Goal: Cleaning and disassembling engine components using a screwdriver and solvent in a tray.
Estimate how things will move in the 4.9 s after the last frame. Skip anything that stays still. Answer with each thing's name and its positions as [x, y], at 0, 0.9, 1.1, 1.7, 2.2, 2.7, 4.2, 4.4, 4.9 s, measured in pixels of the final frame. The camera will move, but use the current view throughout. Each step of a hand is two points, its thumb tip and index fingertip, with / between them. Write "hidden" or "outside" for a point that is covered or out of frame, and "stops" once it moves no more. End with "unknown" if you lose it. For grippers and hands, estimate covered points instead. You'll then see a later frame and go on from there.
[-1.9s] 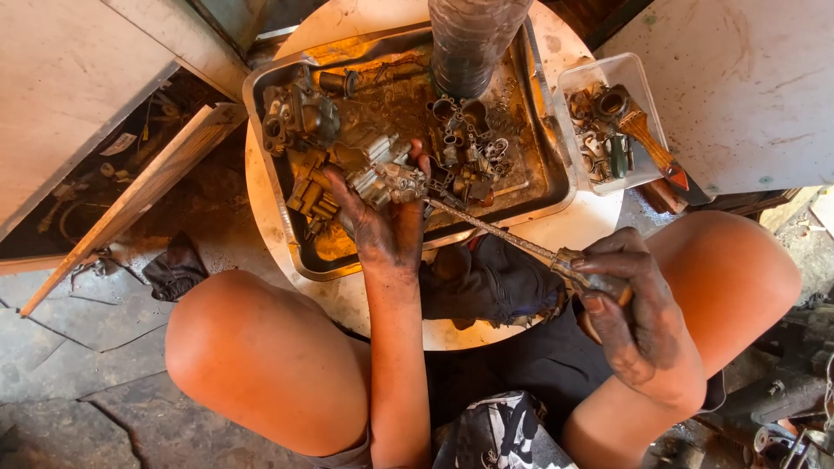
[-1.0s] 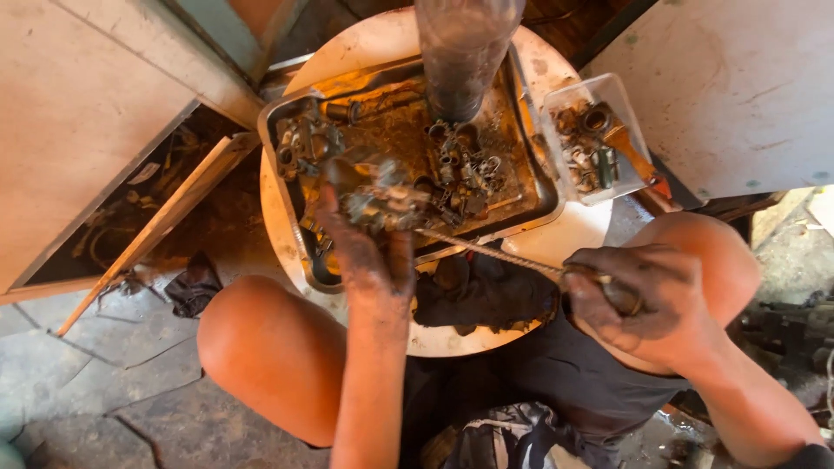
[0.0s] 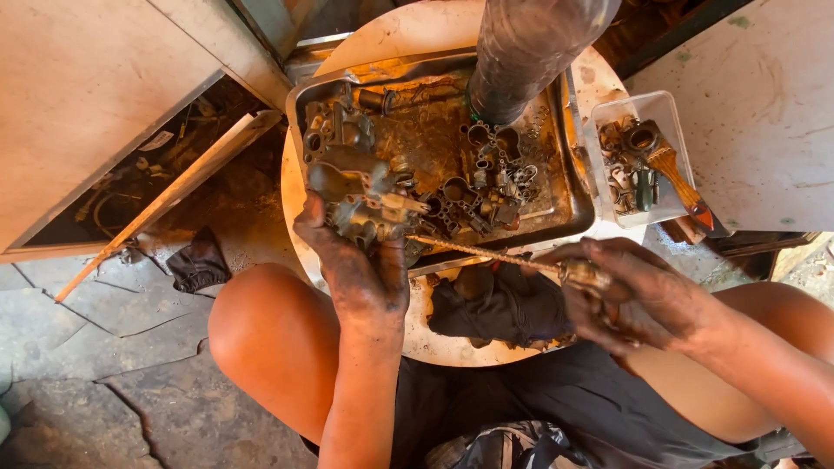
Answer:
gray metal carburetor body: [362, 202] [343, 213] [336, 215] [352, 219] [366, 220] [373, 219] [362, 220] [367, 217] [360, 218]
long screwdriver: [521, 262] [530, 285] [532, 254] [537, 280] [549, 271] [553, 279] [541, 262] stops
left hand: [310, 199]/[343, 165] [295, 215]/[323, 182] [274, 234]/[297, 197] [286, 237]/[309, 199] [300, 233]/[328, 208] [310, 243]/[334, 210] [298, 227]/[337, 201] [304, 238]/[325, 207] [302, 234]/[327, 204]
right hand: [592, 250]/[583, 324] [626, 294]/[609, 271] [603, 286]/[601, 237] [594, 294]/[579, 287] [628, 289]/[639, 252] [660, 277]/[635, 223] [597, 286]/[670, 258] [632, 247]/[586, 211] [683, 232]/[598, 222]

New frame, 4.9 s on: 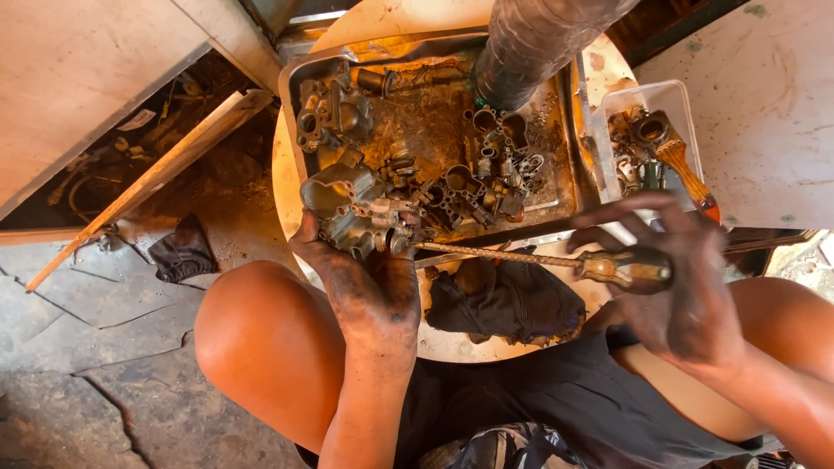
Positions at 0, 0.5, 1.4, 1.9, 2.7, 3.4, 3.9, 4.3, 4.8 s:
gray metal carburetor body: [356, 208] [339, 213] [361, 217] [364, 214] [367, 212] [356, 211] [366, 210] [367, 207] [360, 211]
long screwdriver: [547, 259] [535, 277] [542, 289] [566, 279] [566, 288] [544, 267] [545, 296] [546, 255] [533, 257]
left hand: [293, 224]/[320, 193] [286, 223]/[315, 186] [313, 214]/[366, 187] [323, 208]/[361, 182] [328, 203]/[367, 183] [298, 214]/[330, 184] [318, 201]/[353, 178] [303, 225]/[330, 182] [315, 211]/[339, 185]
right hand: [713, 229]/[613, 217] [580, 303]/[602, 294] [567, 309]/[570, 282] [646, 300]/[622, 266] [606, 331]/[655, 264] [716, 252]/[686, 222] [571, 322]/[611, 327] [654, 219]/[587, 254] [651, 234]/[590, 209]

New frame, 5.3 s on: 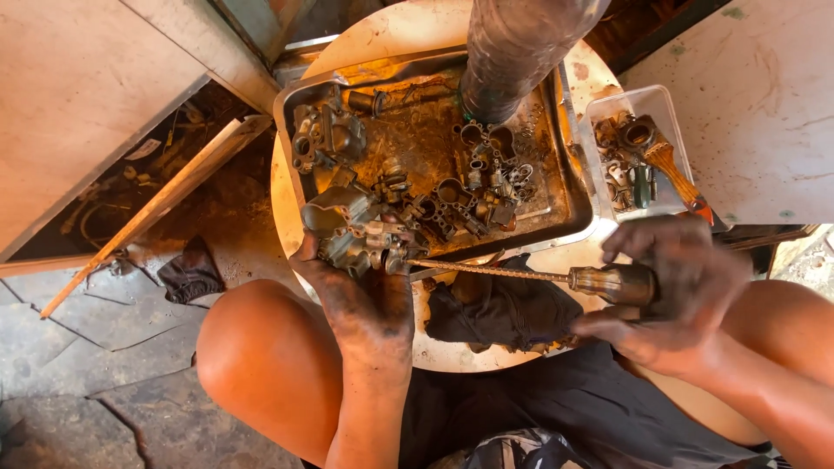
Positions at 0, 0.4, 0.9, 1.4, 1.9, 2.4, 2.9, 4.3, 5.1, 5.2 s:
long screwdriver: [534, 275] [519, 293] [547, 249] [541, 242] [517, 266] [609, 205] [634, 190] [586, 159] stops
bunch of small screws and clips: [519, 179] [519, 179] [519, 179] [519, 179] [519, 179] [519, 179] [519, 179] [506, 166] [528, 194] [524, 181]
left hand: [305, 236]/[333, 203] [294, 242]/[313, 207] [328, 217]/[351, 200] [301, 230]/[324, 204] [303, 231]/[323, 205] [312, 216]/[337, 197] [308, 217]/[332, 189] [311, 219]/[338, 200] [339, 212]/[353, 197] [335, 214]/[348, 199]
right hand: [577, 322]/[673, 251] [565, 250]/[515, 321] [640, 273]/[648, 178] [651, 247]/[585, 184] [564, 308]/[546, 258] [647, 232]/[620, 218] [650, 229]/[644, 206] [497, 212]/[481, 184] [562, 230]/[565, 234] [554, 212]/[527, 158]

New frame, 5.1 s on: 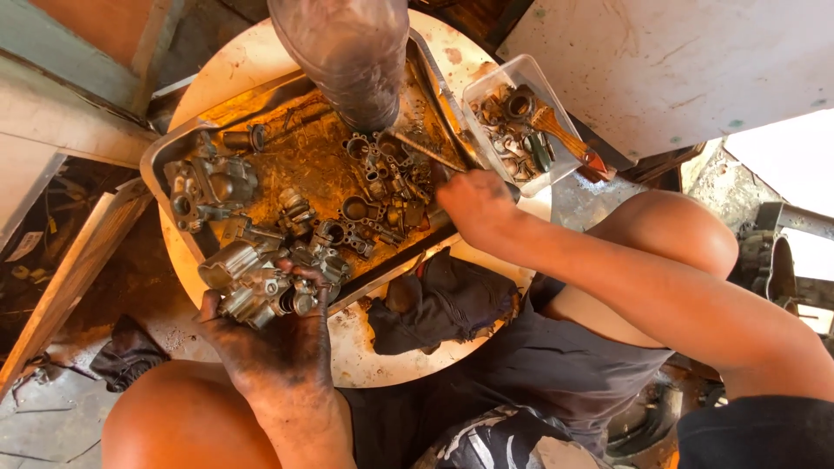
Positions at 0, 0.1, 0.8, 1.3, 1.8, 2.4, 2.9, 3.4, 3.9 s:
gray metal carburetor body: [252, 281] [249, 280] [235, 287] [248, 285] [241, 283] [241, 282] [242, 280] [261, 269] [296, 271]
bunch of small screws and clips: [440, 185] [431, 175] [460, 171] [501, 164] [550, 129] [539, 137] [510, 137] hidden hidden
left hand: [224, 273]/[241, 251] [219, 277]/[237, 254] [200, 287]/[222, 256] [210, 282]/[234, 249] [206, 285]/[242, 259] [208, 283]/[239, 252] [207, 279]/[229, 248] [222, 272]/[252, 237] [327, 280]/[262, 264]
right hand: [482, 210]/[484, 214] [467, 196]/[425, 153] [449, 193]/[454, 181] [484, 180]/[502, 174] [550, 139]/[539, 133] [553, 155]/[535, 124] [559, 150]/[525, 119] [416, 174]/[416, 169] [352, 284]/[355, 256]

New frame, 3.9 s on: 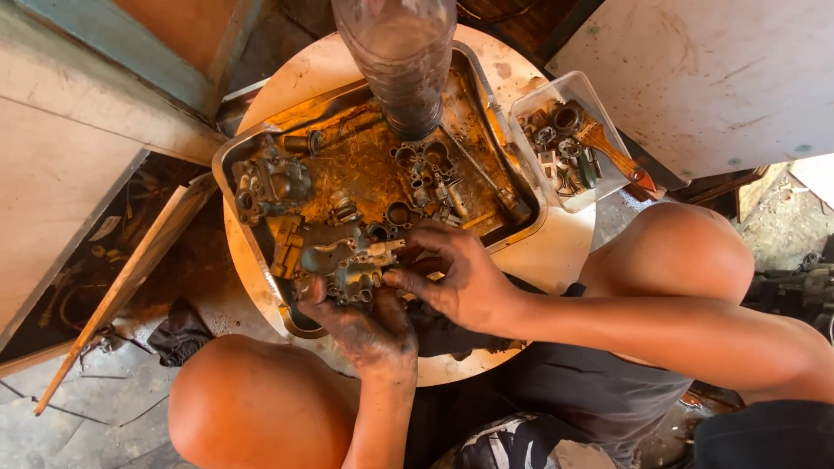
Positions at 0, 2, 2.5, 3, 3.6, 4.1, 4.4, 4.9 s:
gray metal carburetor body: [341, 264] [317, 264] [310, 269] [302, 284] [295, 285] [313, 277] [314, 274] [308, 276]
brass tube fitting with flange: [457, 202] [457, 202] [457, 202] [454, 204] [501, 172] [522, 180] [506, 164] [516, 155]
left hand: [368, 275]/[311, 255] [364, 260]/[298, 272] [280, 276]/[283, 238] [275, 290]/[275, 248] [267, 292]/[269, 252] [284, 284]/[292, 247] [287, 278]/[293, 244] [279, 280]/[285, 246]
right hand: [392, 280]/[397, 254] [588, 138]/[586, 144] [601, 150]/[598, 145] [469, 221]/[446, 186] [505, 151]/[502, 177] [522, 130]/[535, 168] [519, 172]/[495, 149] [500, 171]/[508, 151]

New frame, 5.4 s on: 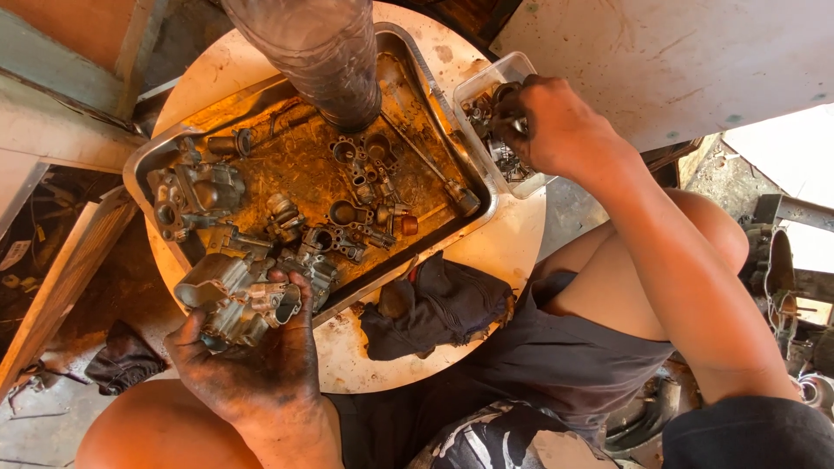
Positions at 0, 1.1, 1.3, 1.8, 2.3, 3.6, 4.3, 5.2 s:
gray metal carburetor body: [237, 300] [213, 315] [193, 327] [143, 370] [148, 370] [223, 318] [224, 303] [172, 343]
brass tube fitting with flange: [515, 126] [490, 120] stops
copper-colored capped part: [405, 224] [499, 166] [544, 139] [479, 181] [525, 164] stops
round ribbed valve part: [285, 215] [285, 215] [285, 215] [285, 215] [260, 202] [477, 89] [474, 96] [474, 96]
dark metal housing with round bores: [360, 162] [360, 162] [360, 162] [360, 162] [360, 162] [360, 162] [346, 168] [271, 192]
left hand: [195, 308]/[213, 267] [173, 323]/[178, 287] [153, 335]/[159, 294] [101, 394]/[107, 341] [95, 402]/[114, 347] [188, 327]/[197, 287] [167, 335]/[200, 282] [121, 371]/[132, 323]
right hand: [496, 135]/[491, 115] [479, 192]/[473, 177] [528, 160]/[526, 140] [444, 191]/[440, 178] [293, 243]/[252, 197] [487, 87]/[489, 79] [386, 201]/[365, 179] [245, 163]/[239, 149]

